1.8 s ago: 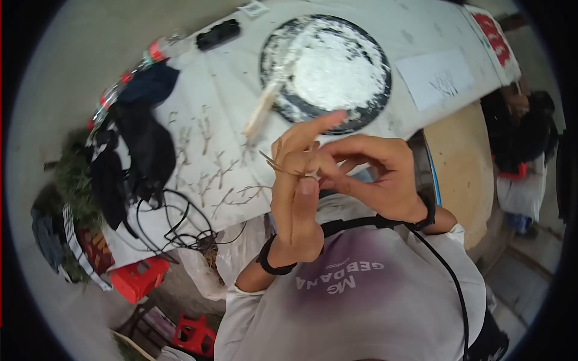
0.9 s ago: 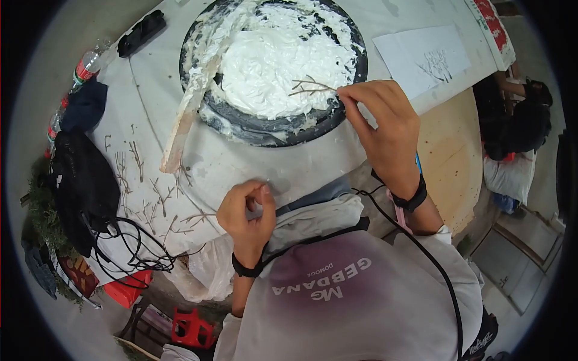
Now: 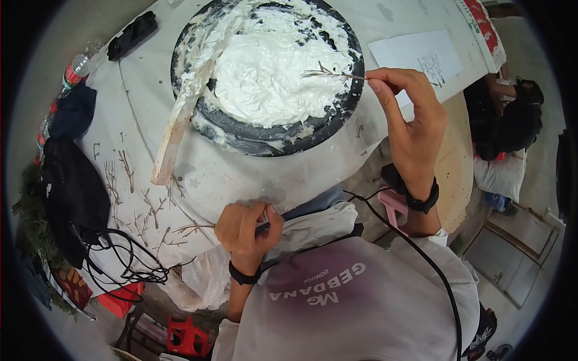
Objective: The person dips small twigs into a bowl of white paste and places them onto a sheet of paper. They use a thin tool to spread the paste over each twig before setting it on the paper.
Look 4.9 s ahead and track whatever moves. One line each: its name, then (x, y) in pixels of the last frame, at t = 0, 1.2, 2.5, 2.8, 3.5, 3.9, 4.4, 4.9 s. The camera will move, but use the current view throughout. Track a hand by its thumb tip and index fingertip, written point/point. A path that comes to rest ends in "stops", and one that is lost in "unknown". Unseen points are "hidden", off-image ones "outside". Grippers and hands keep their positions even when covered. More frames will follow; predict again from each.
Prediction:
forked brown twig: (332, 74) (331, 80) (318, 95) (329, 88) (312, 107) (309, 109) (319, 104) (332, 91)
right hand: (374, 86)/(374, 73) (367, 90)/(370, 82) (363, 113)/(352, 101) (365, 116)/(362, 100) (345, 136)/(334, 122) (338, 138)/(326, 124) (350, 123)/(343, 111) (367, 105)/(363, 92)

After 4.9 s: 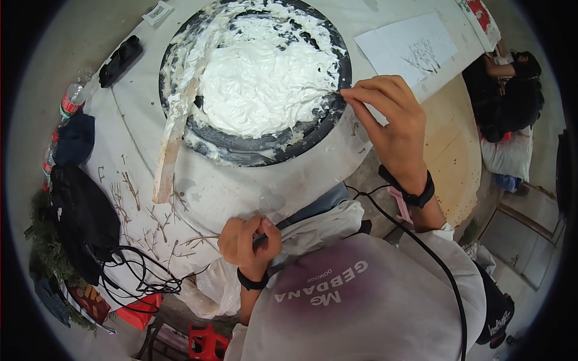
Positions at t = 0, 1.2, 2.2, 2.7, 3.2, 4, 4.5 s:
forked brown twig: (318, 93) (315, 83) (323, 85) (321, 86) (322, 90) (327, 61) (321, 63)
right hand: (355, 102)/(349, 90) (352, 88)/(351, 78) (352, 100)/(351, 89) (352, 103)/(348, 89) (348, 103)/(349, 92) (359, 64)/(357, 56) (354, 67)/(356, 57)

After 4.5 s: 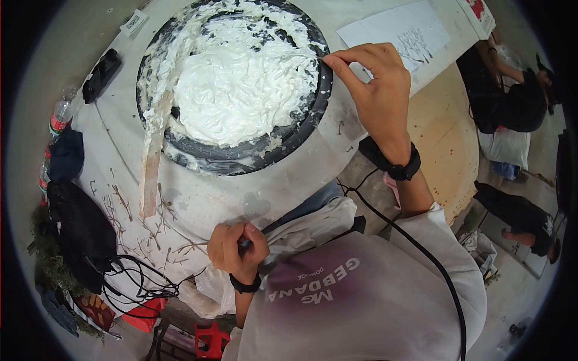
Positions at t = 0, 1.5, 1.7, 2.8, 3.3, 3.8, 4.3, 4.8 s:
forked brown twig: (298, 61) (314, 57) (318, 60) (299, 52) (312, 37) (314, 33) (315, 31) (338, 43)
right hand: (335, 62)/(336, 53) (351, 70)/(353, 56) (353, 70)/(355, 56) (348, 62)/(346, 49) (357, 45)/(355, 33) (356, 41)/(353, 29) (360, 38)/(356, 24) (383, 75)/(383, 62)

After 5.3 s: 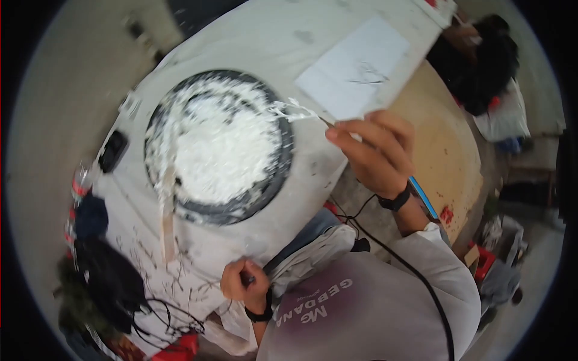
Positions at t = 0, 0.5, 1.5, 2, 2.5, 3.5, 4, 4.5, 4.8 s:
forked brown twig: (300, 111) (379, 54) (376, 64) stops
branched brown twig: (207, 286) (207, 286) (207, 286) (243, 212) (254, 149) (239, 152) (246, 162) (246, 150) (259, 145)
small Y-shaped twig: (191, 299) (191, 299) (191, 299) (183, 295) (225, 249) hidden hidden (227, 250) (227, 250)
left hand: (247, 258)/(247, 263) (241, 257)/(243, 261) (193, 313)/(178, 308) (192, 307)/(187, 306) (224, 267)/(218, 265) unknown
right hand: (347, 140)/(335, 127) (398, 65)/(397, 62) (225, 283)/(220, 276) (263, 209)/(262, 204) (286, 144)/(283, 136) (283, 153)/(269, 148) (288, 170)/(268, 168) (279, 147)/(275, 132) (288, 144)/(289, 134)

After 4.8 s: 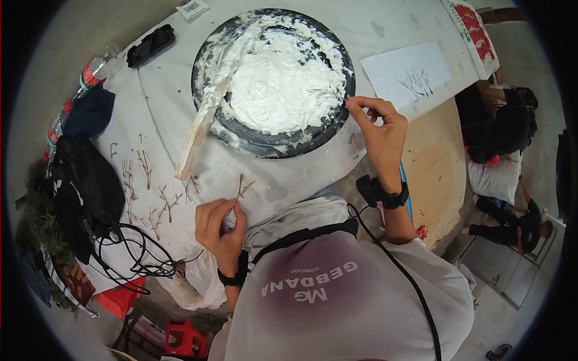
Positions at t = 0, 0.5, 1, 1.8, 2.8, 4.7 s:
branched brown twig: (327, 96) (332, 93) (343, 82) (328, 60) (340, 67) (332, 79)
right hand: (351, 107)/(353, 99) (359, 103)/(360, 96) (375, 81)/(378, 74) (354, 73)/(354, 64) (365, 75)/(365, 70) (357, 86)/(354, 77)

